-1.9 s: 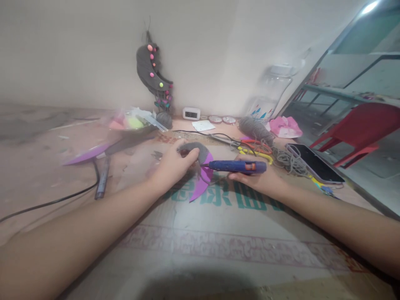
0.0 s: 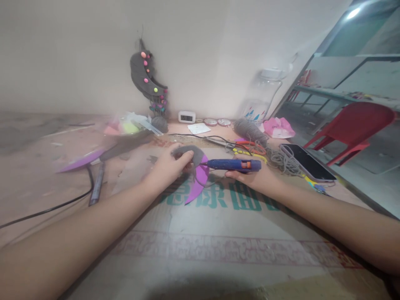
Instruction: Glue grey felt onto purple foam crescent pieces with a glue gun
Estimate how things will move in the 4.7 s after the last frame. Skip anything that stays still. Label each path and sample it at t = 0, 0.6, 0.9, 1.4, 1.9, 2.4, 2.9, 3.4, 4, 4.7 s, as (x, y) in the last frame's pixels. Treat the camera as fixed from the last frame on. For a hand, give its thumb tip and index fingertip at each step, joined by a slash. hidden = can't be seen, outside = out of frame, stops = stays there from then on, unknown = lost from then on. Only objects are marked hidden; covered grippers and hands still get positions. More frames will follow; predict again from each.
blue hot glue gun: (235, 165) (237, 161) (238, 160) (238, 157) (239, 117) (212, 120) stops
right hand: (224, 175)/(229, 170) (225, 169)/(232, 164) (226, 167)/(233, 163) (228, 163)/(231, 158) (233, 125)/(231, 127) (212, 125)/(214, 124) (217, 168)/(217, 161) (215, 173)/(214, 180) (225, 157)/(220, 151) (219, 171)/(219, 163)

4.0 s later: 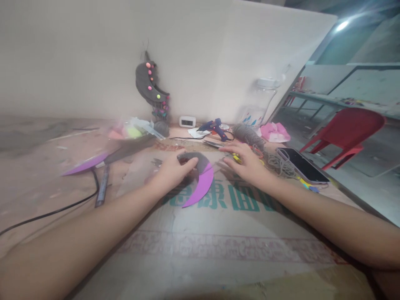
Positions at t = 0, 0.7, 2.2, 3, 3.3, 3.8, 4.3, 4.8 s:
purple foam crescent partly covered in grey: (205, 166) (205, 166) (211, 176) (212, 172) (216, 166) (215, 174) (210, 167) (212, 167)
left hand: (197, 160)/(193, 163) (198, 160)/(195, 163) (205, 169)/(200, 173) (205, 165)/(200, 170) (197, 155)/(196, 156) (203, 162)/(199, 169) (197, 156)/(194, 163) (200, 158)/(198, 167)
right hand: (225, 160)/(219, 154) (220, 173)/(219, 165) (219, 167)/(219, 170) (216, 169)/(216, 174) (220, 161)/(223, 170) (221, 160)/(220, 173) (216, 163)/(213, 159) (216, 166)/(217, 170)

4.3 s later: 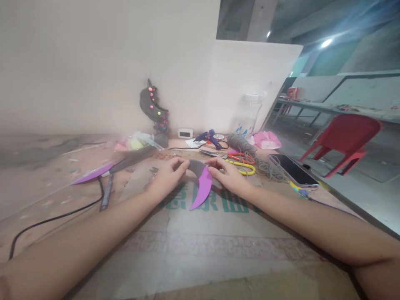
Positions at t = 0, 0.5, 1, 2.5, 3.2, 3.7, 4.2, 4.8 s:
left hand: (190, 162)/(188, 169) (193, 164)/(192, 173) (197, 170)/(196, 179) (196, 169)/(195, 179) (197, 170)/(196, 182) (194, 166)/(196, 173) (192, 165)/(194, 172) (195, 170)/(197, 160)
right hand: (208, 169)/(206, 165) (207, 171)/(209, 175) (204, 177)/(209, 182) (210, 166)/(213, 175) (208, 170)/(210, 177) (211, 164)/(211, 172) (210, 165)/(212, 174) (210, 166)/(213, 175)

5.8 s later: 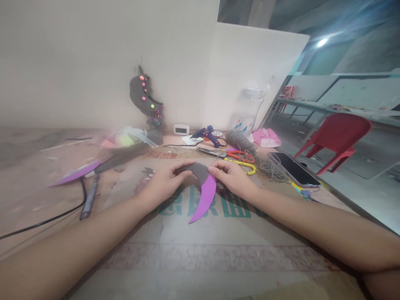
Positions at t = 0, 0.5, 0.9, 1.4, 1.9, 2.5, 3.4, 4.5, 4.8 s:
purple foam crescent partly covered in grey: (206, 178) (203, 171) (205, 174) (205, 177) (206, 178) (203, 171) (205, 175) (205, 173) (200, 166)
left hand: (192, 171)/(197, 163) (188, 166)/(190, 159) (190, 170)/(195, 159) (192, 173)/(198, 163) (193, 173)/(198, 161) (190, 168)/(192, 157) (193, 172)/(196, 161) (190, 169)/(194, 160) (186, 164)/(187, 155)
right hand: (208, 168)/(211, 176) (207, 168)/(210, 174) (208, 168)/(210, 175) (207, 170)/(211, 178) (207, 170)/(209, 174) (207, 168)/(211, 174) (207, 168)/(208, 175) (208, 165)/(206, 167) (206, 169)/(208, 173)

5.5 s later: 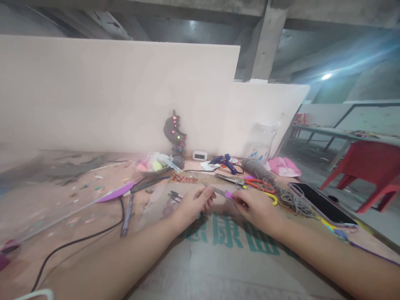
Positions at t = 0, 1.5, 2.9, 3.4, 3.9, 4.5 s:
purple foam crescent partly covered in grey: (224, 193) (216, 183) (216, 188) stops
blue hot glue gun: (223, 159) hidden (247, 200) (245, 201) stops
left hand: (213, 186)/(214, 200) (212, 188)/(207, 194) stops

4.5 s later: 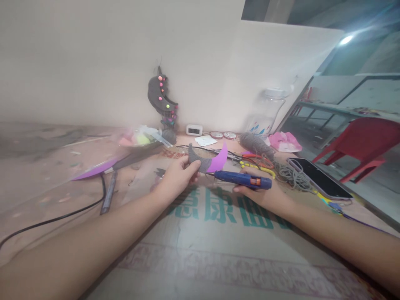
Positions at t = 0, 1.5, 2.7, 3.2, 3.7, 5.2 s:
blue hot glue gun: (243, 179) (244, 177) (246, 171) (251, 167) (250, 171) (248, 170)
right hand: (233, 187)/(241, 186) (234, 184)/(244, 183) (236, 178)/(239, 170) stops

